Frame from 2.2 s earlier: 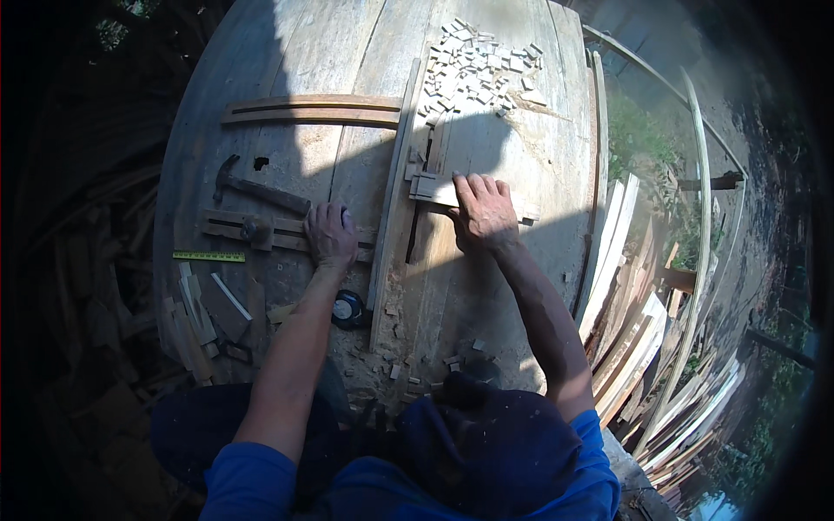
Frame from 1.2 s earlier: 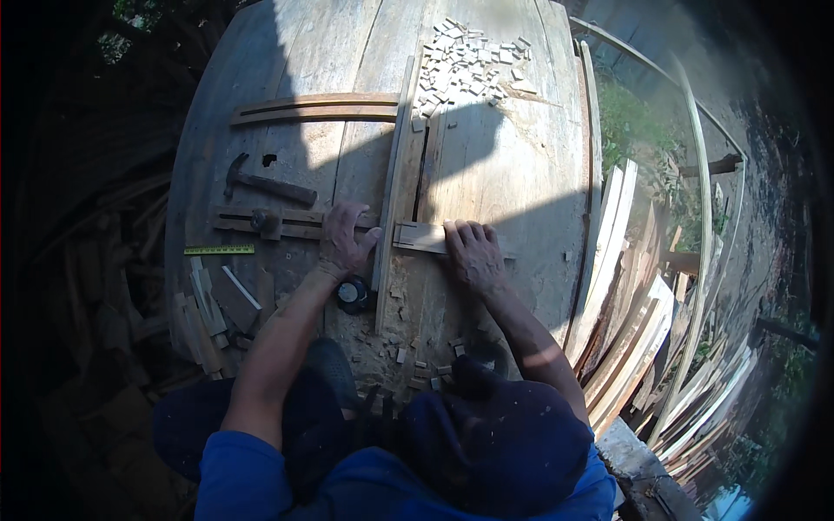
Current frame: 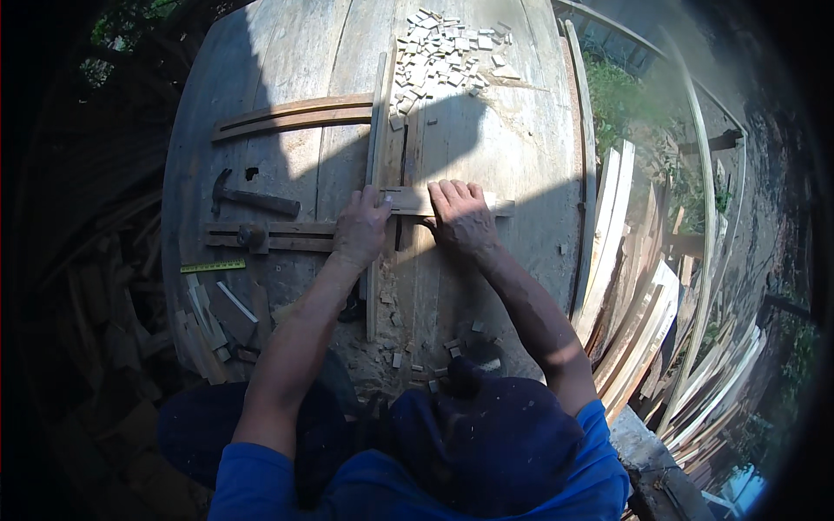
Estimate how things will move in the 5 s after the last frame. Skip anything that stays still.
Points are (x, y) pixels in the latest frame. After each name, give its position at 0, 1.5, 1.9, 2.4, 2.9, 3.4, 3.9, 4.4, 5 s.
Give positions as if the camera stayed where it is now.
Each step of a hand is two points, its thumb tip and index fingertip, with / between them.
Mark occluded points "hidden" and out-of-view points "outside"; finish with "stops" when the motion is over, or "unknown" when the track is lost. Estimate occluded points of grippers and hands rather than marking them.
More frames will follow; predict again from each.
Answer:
short notched wooden piece: (446, 203) (446, 143) (470, 118) (475, 250) (439, 242) (439, 227) (446, 204) (445, 189) (449, 166)
left hand: (384, 213)/(389, 200) (388, 146)/(388, 141) (350, 111)/(350, 82) (333, 200)/(336, 173) (390, 262)/(391, 238) (397, 239)/(400, 224) (397, 215)/(403, 202) (399, 198)/(403, 186) (399, 172)/(404, 163)
right hand: (422, 221)/(434, 183) (433, 153)/(435, 125) (447, 117)/(461, 90) (482, 255)/(473, 234) (437, 255)/(434, 223) (430, 242)/(431, 205) (427, 223)/(435, 184) (427, 206)/(435, 168) (431, 181)/(436, 146)

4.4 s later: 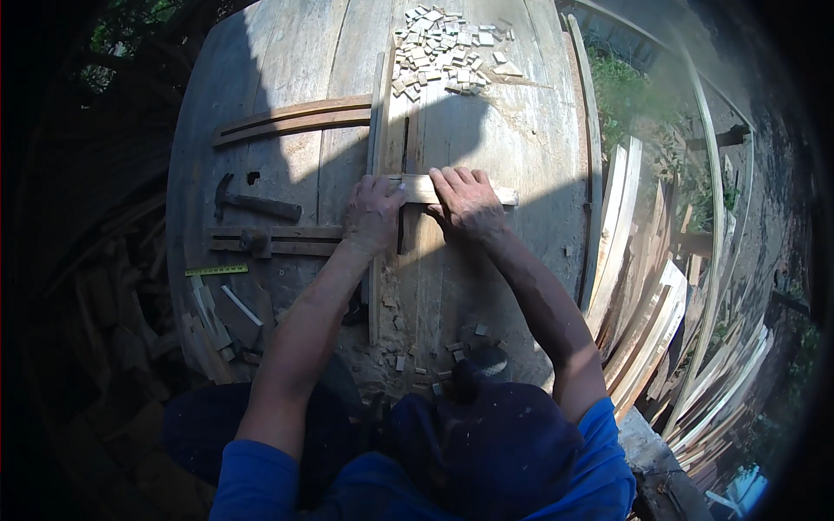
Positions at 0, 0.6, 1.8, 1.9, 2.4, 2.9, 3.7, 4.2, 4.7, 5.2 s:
short notched wooden piece: (447, 190) (451, 167) (456, 223) (455, 212) (458, 192) (467, 191) (454, 251) (459, 208) (461, 179) (447, 236)
left hand: (400, 200)/(405, 189) (400, 174)/(406, 165) (368, 215)/(361, 198) (360, 208)/(355, 197) (360, 208)/(356, 198) (363, 209)/(354, 193) (400, 254)/(406, 244) (375, 241)/(372, 229) (369, 237)/(368, 227) (387, 244)/(387, 218)
right hand: (429, 208)/(437, 170) (433, 182)/(437, 147) (459, 226)/(456, 217) (455, 214)/(453, 205) (460, 195)/(448, 177) (467, 196)/(462, 181) (457, 264)/(452, 232) (459, 211)/(447, 189) (465, 185)/(451, 165) (447, 241)/(439, 226)

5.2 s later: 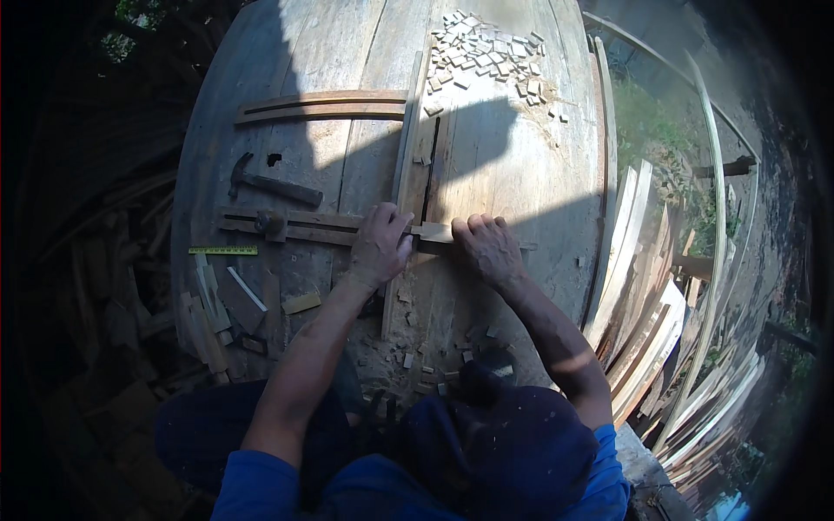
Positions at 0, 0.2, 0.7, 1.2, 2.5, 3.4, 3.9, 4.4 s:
short notched wooden piece: (467, 237) (467, 227) (472, 205) (476, 192) (464, 245) (474, 200) (477, 181) (447, 306)
left hand: (407, 239)/(410, 213) (406, 227)/(407, 215) (409, 203)/(407, 198) (411, 187)/(409, 185) (408, 242)/(409, 237) (411, 195)/(409, 194) (411, 174)/(412, 174) (418, 321)/(417, 290)
right hand: (465, 243)/(459, 227) (466, 232)/(465, 223) (467, 206)/(468, 202) (473, 194)/(467, 182) (470, 258)/(467, 232) (477, 203)/(475, 194) (481, 186)/(476, 172) (469, 309)/(462, 288)

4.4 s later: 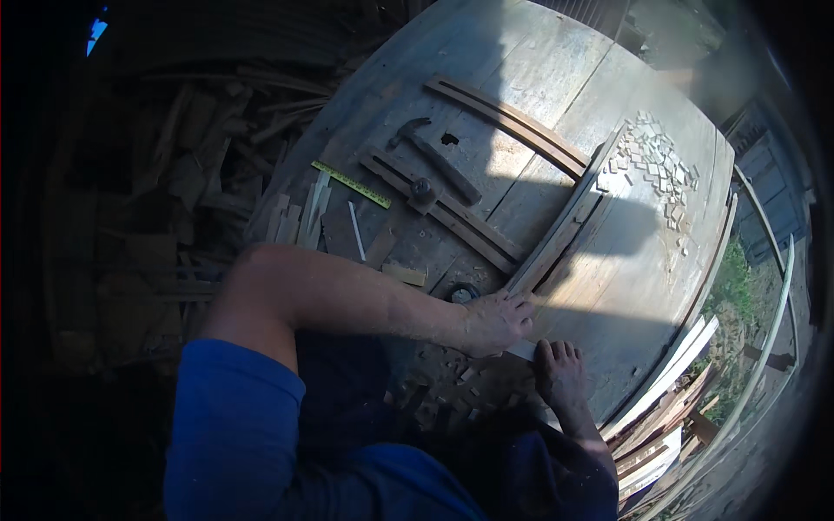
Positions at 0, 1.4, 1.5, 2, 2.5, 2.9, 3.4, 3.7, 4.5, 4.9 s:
short notched wooden piece: (525, 350) (311, 223) (314, 224) (311, 269) hidden hidden hidden hidden hidden hidden
long pale wooden plank: hidden hidden hidden hidden hidden (600, 501) (594, 494) (626, 476) (624, 363) (617, 364)
left hand: (498, 350)/(511, 325) (319, 244)/(304, 224) (317, 245)/(304, 224) (304, 292)/(293, 273) (293, 262)/(283, 243) (310, 157)/(306, 138) (417, 103)/(429, 74) (518, 162)/(542, 140) (584, 355)/(611, 322) (571, 351)/(595, 327)
right hand: (539, 362)/(542, 342) (559, 405)/(553, 374) (561, 409)/(557, 377) (559, 399)/(553, 370) (630, 424)/(642, 403) (596, 499)/(605, 503) (584, 480)/(590, 494) (605, 477)/(618, 482) (623, 372)/(636, 353) (618, 373)/(629, 351)

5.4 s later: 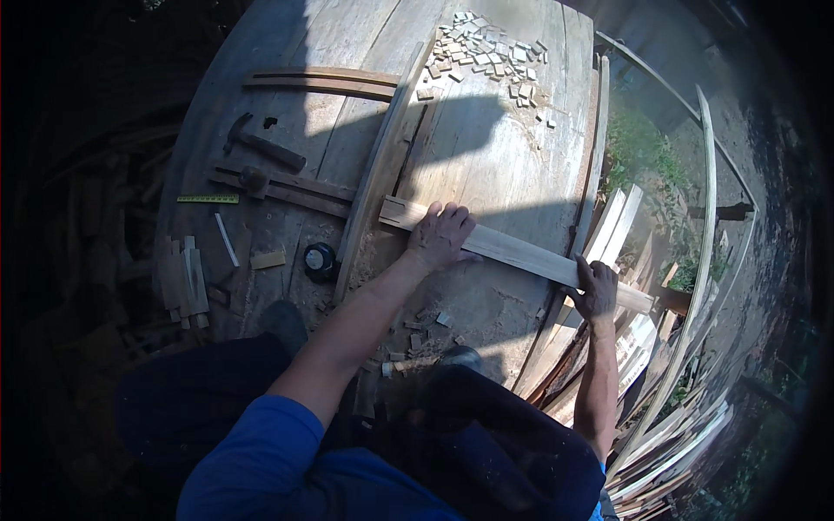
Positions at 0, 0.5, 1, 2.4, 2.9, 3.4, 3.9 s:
long pale wooden plank: (521, 254) (532, 231) (534, 215) (520, 253) (531, 230) (534, 211) (539, 204)
left hand: (476, 259)/(472, 218) (480, 233)/(473, 199) (483, 218)/(476, 182) (472, 257)/(475, 215) (476, 231)/(477, 192) (485, 216)/(479, 175) (493, 202)/(491, 162)
right hand: (563, 288)/(581, 252) (569, 268)/(585, 234) (574, 254)/(588, 219) (569, 284)/(585, 260) (572, 267)/(588, 238) (578, 250)/(592, 220) (578, 251)/(596, 225)

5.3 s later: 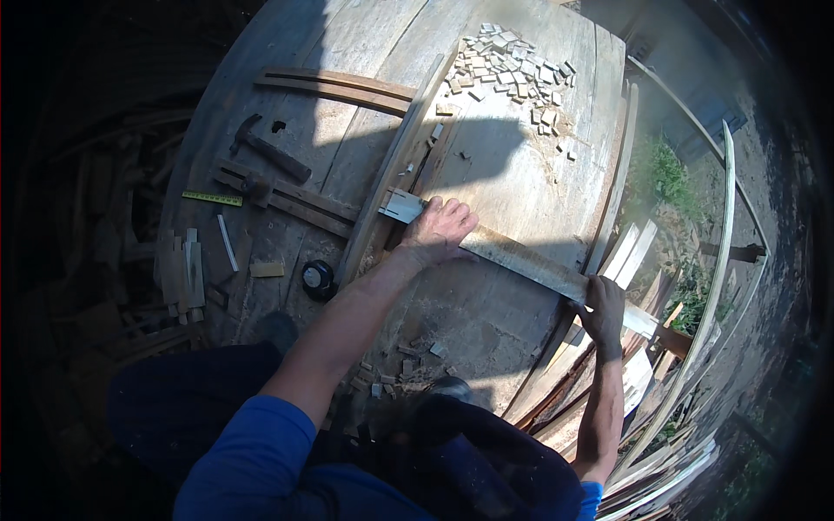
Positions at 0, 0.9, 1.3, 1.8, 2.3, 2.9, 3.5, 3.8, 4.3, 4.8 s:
long pale wooden plank: (528, 262) (533, 240) (540, 229) (519, 305) (525, 289) (525, 269) (527, 259) (530, 251) (535, 236) (540, 232)
left hand: (471, 255)/(469, 221) (483, 243)/(477, 198) (487, 228)/(482, 184) (465, 307)/(471, 270) (474, 293)/(491, 246) (470, 270)/(479, 229) (473, 254)/(482, 218) (476, 247)/(485, 210) (485, 238)/(488, 195) (490, 234)/(497, 190)
right hand: (571, 304)/(592, 276) (579, 285)/(600, 258) (583, 274)/(604, 247) (572, 338)/(588, 310) (589, 292)/(599, 299) (576, 313)/(593, 281) (581, 304)/(597, 271) (583, 296)/(599, 264) (589, 284)/(603, 251) (587, 279)/(606, 249)

